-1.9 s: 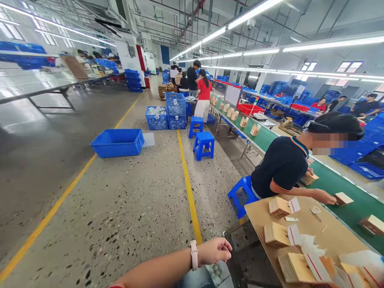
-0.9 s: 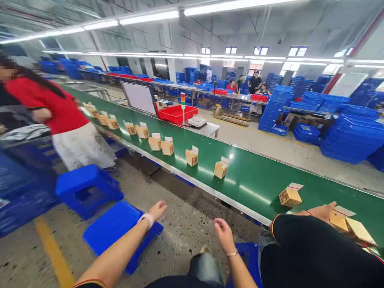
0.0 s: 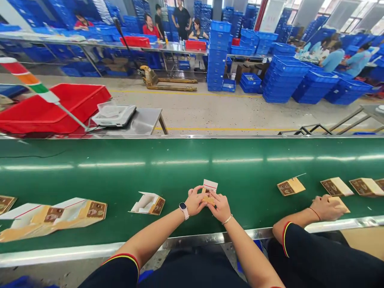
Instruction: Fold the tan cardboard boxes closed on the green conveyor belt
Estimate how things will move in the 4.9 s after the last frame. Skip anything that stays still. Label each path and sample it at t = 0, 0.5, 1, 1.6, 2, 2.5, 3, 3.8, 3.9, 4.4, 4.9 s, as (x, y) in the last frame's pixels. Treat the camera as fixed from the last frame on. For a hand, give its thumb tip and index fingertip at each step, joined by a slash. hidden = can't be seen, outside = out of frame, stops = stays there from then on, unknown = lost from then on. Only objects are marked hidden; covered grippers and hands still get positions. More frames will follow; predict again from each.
tan cardboard box: (208, 194) (221, 193) (226, 196) (224, 189) stops
tan cardboard box: (150, 205) (150, 205) (150, 205) (150, 205) (179, 194) (199, 197) (266, 190) stops
tan cardboard box: (84, 213) (84, 213) (84, 213) (84, 213) (84, 213) (84, 213) (153, 200) (176, 197) (180, 196) (190, 195) (191, 194)
left hand: (206, 201)/(210, 195) (216, 194)/(217, 190) (224, 196)/(219, 192) (171, 217)/(170, 211) (193, 205)/(194, 206) (199, 203)/(196, 199) (158, 211)/(160, 201) (182, 194)/(175, 192) (178, 201)/(172, 198) (173, 225)/(173, 215) (198, 205)/(200, 197)
right hand: (208, 203)/(206, 196) (221, 196)/(221, 195) (224, 194)/(227, 194) (197, 217)/(197, 203) (196, 201)/(196, 206) (207, 199)/(214, 193) (164, 211)/(160, 203) (180, 191)/(186, 190) (182, 191)/(189, 190) (196, 188)/(198, 187) (195, 196)/(197, 195)

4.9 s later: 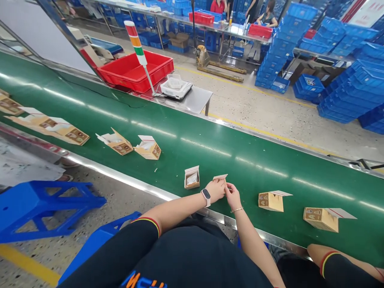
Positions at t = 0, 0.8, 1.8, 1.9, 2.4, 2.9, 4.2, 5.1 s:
tan cardboard box: (221, 182) (232, 185) (279, 188) stops
tan cardboard box: (192, 178) (192, 178) (220, 191) (222, 192) (257, 196) stops
tan cardboard box: (148, 148) (148, 148) (148, 148) (148, 148) (148, 148) (182, 149) (205, 160) (213, 162)
left hand: (224, 194)/(226, 188) (233, 197)/(234, 190) (213, 194)/(213, 192) (215, 193)/(213, 189) (189, 187)/(184, 180) (196, 172)/(197, 172) (209, 174)/(208, 172) (187, 180)/(186, 173)
right hand: (223, 186)/(223, 185) (236, 190)/(234, 191) (220, 195)/(218, 197) (223, 192)/(225, 193) (204, 195)/(208, 187) (199, 169)/(199, 175) (211, 177)/(214, 172) (194, 190)/(200, 177)

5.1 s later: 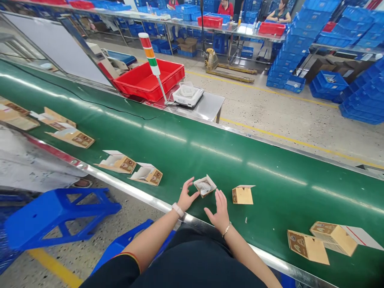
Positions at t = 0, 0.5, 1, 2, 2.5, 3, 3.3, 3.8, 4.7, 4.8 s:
tan cardboard box: (205, 186) (217, 188) (231, 196) (249, 207) (249, 207) (249, 207) (249, 207) (249, 207) hidden hidden
tan cardboard box: (148, 174) (148, 174) (148, 174) (153, 174) (173, 183) (188, 189) (186, 185) stops
tan cardboard box: (118, 163) (118, 163) (118, 163) (118, 163) (118, 163) (118, 163) (118, 163) (156, 179) (180, 182) (180, 182)
tan cardboard box: (75, 138) (75, 138) (75, 138) (75, 138) (75, 138) (75, 138) (75, 138) (75, 138) (91, 139) (95, 140)
left hand: (200, 195)/(198, 187) (215, 195)/(216, 193) (236, 198)/(231, 189) (185, 201)/(191, 185) (195, 189)/(200, 186) (201, 193)/(199, 185) (168, 195)/(167, 184) (189, 185)/(186, 174) (140, 168)/(146, 160) (145, 168)/(152, 160)
right hand: (207, 208)/(214, 193) (218, 194)/(215, 193) (238, 197)/(247, 195) (191, 195)/(193, 183) (200, 189)/(203, 189) (209, 192)/(218, 190) (173, 196)/(177, 182) (192, 187)/(196, 188) (144, 170)/(147, 159) (148, 169)/(149, 164)

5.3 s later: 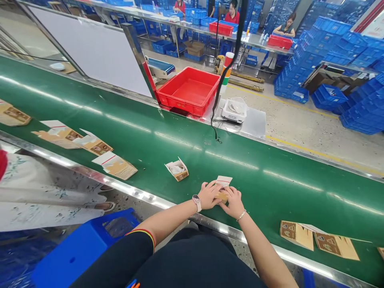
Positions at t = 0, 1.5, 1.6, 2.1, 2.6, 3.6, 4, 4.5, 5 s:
tan cardboard box: (223, 193) (258, 213) stops
tan cardboard box: (178, 170) (178, 170) (178, 170) (215, 179) (224, 184) (214, 178) stops
tan cardboard box: (117, 166) (117, 166) (117, 166) (117, 166) (117, 166) (147, 170) (157, 174) (170, 181) (151, 169)
left hand: (221, 200)/(223, 187) (208, 199)/(204, 196) (197, 186)/(191, 173) (211, 191)/(211, 194) (221, 186)/(219, 182) (175, 195)/(175, 176) (181, 192)/(186, 185) (188, 186)/(187, 179) (169, 187)/(168, 187)
right hand: (219, 202)/(219, 192) (232, 224)/(240, 213) (206, 211)/(210, 194) (215, 191)/(218, 189) (226, 191)/(230, 188) (179, 198)/(182, 186) (185, 193)/(184, 184) (195, 187)/(202, 184) (187, 200)/(191, 191)

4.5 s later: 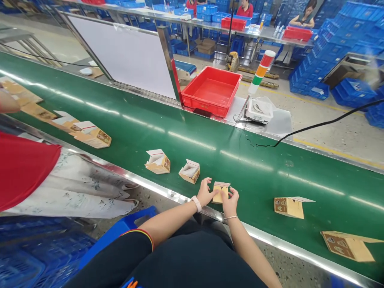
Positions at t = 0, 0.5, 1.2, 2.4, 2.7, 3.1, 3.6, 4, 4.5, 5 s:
tan cardboard box: (190, 171) (190, 171) (208, 176) (228, 185) (228, 185) (228, 185) (228, 185) hidden hidden hidden
tan cardboard box: (158, 162) (158, 162) (158, 162) (187, 165) (190, 171) (198, 177) (207, 180) (182, 160) stops
tan cardboard box: (93, 135) (93, 135) (93, 135) (93, 135) (93, 135) (93, 135) (93, 135) (93, 135) (123, 133) (142, 146)
left hand: (216, 191)/(214, 184) (200, 192)/(198, 191) (209, 182)/(210, 185) (193, 186)/(199, 176) (199, 195)/(206, 186) (205, 184)/(206, 179) unknown
right hand: (223, 192)/(229, 189) (220, 206)/(224, 197) (213, 182)/(214, 187) (195, 185)/(198, 173) (202, 190)/(203, 189) (209, 184)/(216, 186) (219, 184)/(226, 184) (162, 169)/(163, 159) (164, 159)/(166, 164) (175, 158)/(183, 156)

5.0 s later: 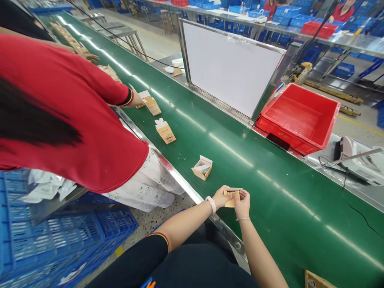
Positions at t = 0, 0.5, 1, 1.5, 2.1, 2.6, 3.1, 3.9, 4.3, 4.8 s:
tan cardboard box: (232, 198) (230, 184) stops
tan cardboard box: (202, 168) (207, 166) (216, 178) (221, 173) stops
tan cardboard box: (166, 132) (166, 132) (166, 132) (166, 132) (179, 130) (183, 142) (185, 147) (197, 160) (198, 161) (197, 164)
left hand: (235, 197)/(232, 191) (207, 186)/(212, 178) (215, 182)/(216, 173) (181, 156)/(172, 147) (188, 151)/(186, 148) (196, 158)/(194, 156) (198, 175)/(199, 162) (201, 184)/(210, 172) (202, 188)/(211, 174) (199, 194)/(212, 183)
right hand: (235, 193)/(241, 193) (205, 187)/(210, 176) (223, 185)/(226, 189) (196, 175)/(200, 167) (195, 152)/(195, 153) (197, 157)/(201, 156) (196, 171)/(193, 165) (209, 177)/(207, 178) (211, 178)/(208, 182) (210, 184)/(208, 191)

